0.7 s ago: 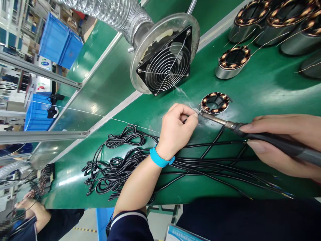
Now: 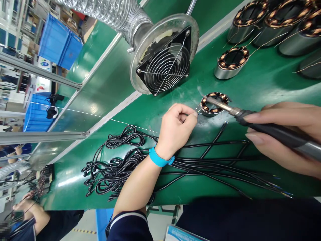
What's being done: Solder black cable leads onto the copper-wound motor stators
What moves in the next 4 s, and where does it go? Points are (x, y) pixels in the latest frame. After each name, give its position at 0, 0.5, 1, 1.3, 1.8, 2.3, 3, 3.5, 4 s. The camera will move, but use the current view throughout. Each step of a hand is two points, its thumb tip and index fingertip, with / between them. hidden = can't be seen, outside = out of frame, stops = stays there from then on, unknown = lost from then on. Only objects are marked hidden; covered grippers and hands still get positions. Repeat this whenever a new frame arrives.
soldering iron: (266, 127) (244, 117) (228, 119) (235, 115) (235, 119) (235, 111) (274, 123) (262, 140) (267, 138)
copper-wound motor stator: (214, 105) (212, 106) (207, 106) (208, 104) (209, 107) (208, 105) (213, 106) stops
black power cable: (126, 137) (125, 138) (123, 140) (121, 142) (123, 142) (124, 139) (124, 140) (127, 138) (127, 138)
thin solder wire: (115, 120) (113, 119) (110, 123) (116, 104) (116, 114) (113, 118) (114, 119) (117, 120) (118, 120)
left hand: (194, 115)/(193, 118) (194, 116)/(194, 118) (197, 113)/(197, 117) (203, 116)/(207, 116) (194, 115)/(199, 119) (194, 116)/(195, 118) stops
right hand: (245, 134)/(233, 118) (215, 113)/(205, 96) (210, 114)/(203, 102) (210, 113)/(202, 95) (214, 113)/(200, 101) (211, 109)/(198, 98) (246, 124)/(241, 112) (244, 144)/(234, 133) (247, 145)/(236, 129)

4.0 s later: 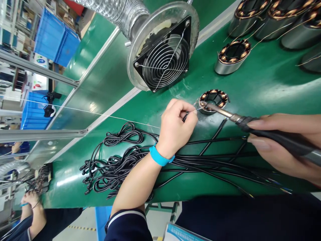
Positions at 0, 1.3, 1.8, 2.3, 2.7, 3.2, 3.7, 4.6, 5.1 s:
soldering iron: (268, 133) (235, 110) (236, 112) (262, 87) (285, 89) (236, 75) (234, 111) (248, 108) (320, 91)
copper-wound motor stator: (213, 102) (213, 109) (213, 110) (157, 103) (139, 98) stops
copper-wound motor stator: (232, 57) (232, 57) (232, 57) (232, 57) (232, 57) (220, 68) (214, 114) (222, 104) (224, 98)
black power cable: (125, 135) (124, 134) (124, 135) (116, 139) (120, 136) (123, 136) stops
black power cable: (198, 141) (198, 141) (198, 141) (198, 141) (198, 141) (198, 141) (198, 141) (198, 141) (199, 135)
thin solder wire: (115, 117) (88, 113) stops
left hand: (192, 111)/(194, 115) (203, 110)/(194, 112) (203, 111)/(199, 118) (141, 96)/(146, 99) (154, 123)/(155, 119) (181, 123)/(185, 136) (187, 107)/(185, 117) (201, 102)/(199, 110) (217, 132)/(204, 135)
right hand: (247, 140)/(236, 124) (211, 110)/(199, 95) (208, 107)/(201, 97) (226, 92)/(222, 68) (238, 88)/(223, 71) (212, 74)/(211, 63) (212, 122)/(210, 98) (224, 110)/(213, 94) (260, 94)/(248, 76)

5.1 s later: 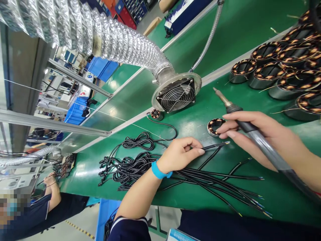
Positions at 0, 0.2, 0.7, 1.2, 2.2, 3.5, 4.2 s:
soldering iron: (255, 135) (252, 139) (251, 138) (242, 137) (247, 142) (239, 137) (221, 137)
copper-wound motor stator: (216, 128) (216, 128) (216, 128) (216, 128) (216, 128) (216, 128) (209, 131)
black power cable: (196, 151) (197, 150) (199, 149) (202, 143) (190, 132) (191, 131) (188, 133)
thin solder wire: (120, 119) (120, 119) (120, 119) (120, 119) (131, 125) stops
left hand: (207, 150)/(200, 152) (203, 150)/(201, 155) (207, 149)/(206, 151) (211, 137)/(205, 152) (196, 128)/(194, 132) (197, 127)/(195, 131) (195, 130)/(190, 130)
right hand: (228, 131)/(220, 119) (225, 139)/(219, 128) (223, 138)/(218, 125) (217, 140)/(215, 124) (242, 151)/(236, 138) (230, 139)/(227, 130) (204, 134)/(201, 123)

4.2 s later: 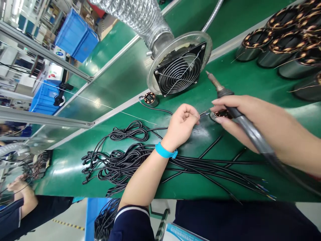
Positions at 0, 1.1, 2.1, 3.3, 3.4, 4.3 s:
soldering iron: (241, 119) (276, 125) (268, 146) (268, 148) (269, 148) (259, 122)
copper-wound motor stator: (220, 114) (226, 111) stops
black power cable: (191, 118) (193, 124) (194, 125) (197, 125) stops
thin solder wire: (120, 112) (121, 112) (134, 115) (137, 114) (137, 114) (135, 112)
left hand: (200, 115)/(195, 114) (202, 122)/(202, 125) (202, 121)/(203, 124) stops
right hand: (217, 117)/(212, 104) (243, 123)/(237, 109) (253, 149)/(244, 134) (260, 155)/(250, 138) (263, 157)/(253, 139) (231, 120)/(226, 103)

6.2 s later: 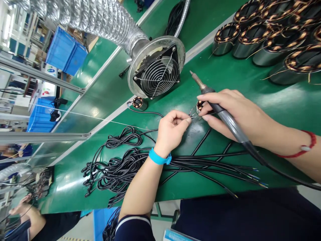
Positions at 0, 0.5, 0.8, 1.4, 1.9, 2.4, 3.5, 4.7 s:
soldering iron: (223, 115) (220, 120) (220, 118) (246, 114) (254, 139) (254, 140) (223, 114) (223, 110)
black power cable: (183, 120) (183, 123) (183, 124) (183, 125) (185, 125) (187, 125) (183, 122) (180, 115)
thin solder wire: (114, 122) (115, 121) (114, 120) (115, 123) (120, 122) (123, 122) (115, 122) (108, 115)
left hand: (192, 119)/(188, 121) (192, 119)/(192, 123) (189, 119)/(193, 124) (189, 121)/(192, 124) (188, 120)/(192, 125) (188, 119)/(195, 125) (191, 121)/(186, 118) (183, 115)/(185, 120)
right hand: (204, 114)/(194, 100) (200, 117)/(192, 105) (201, 116)/(192, 103) (216, 112)/(207, 94) (233, 142)/(232, 138) (253, 152)/(243, 135) (205, 114)/(192, 102) (203, 108)/(194, 96)

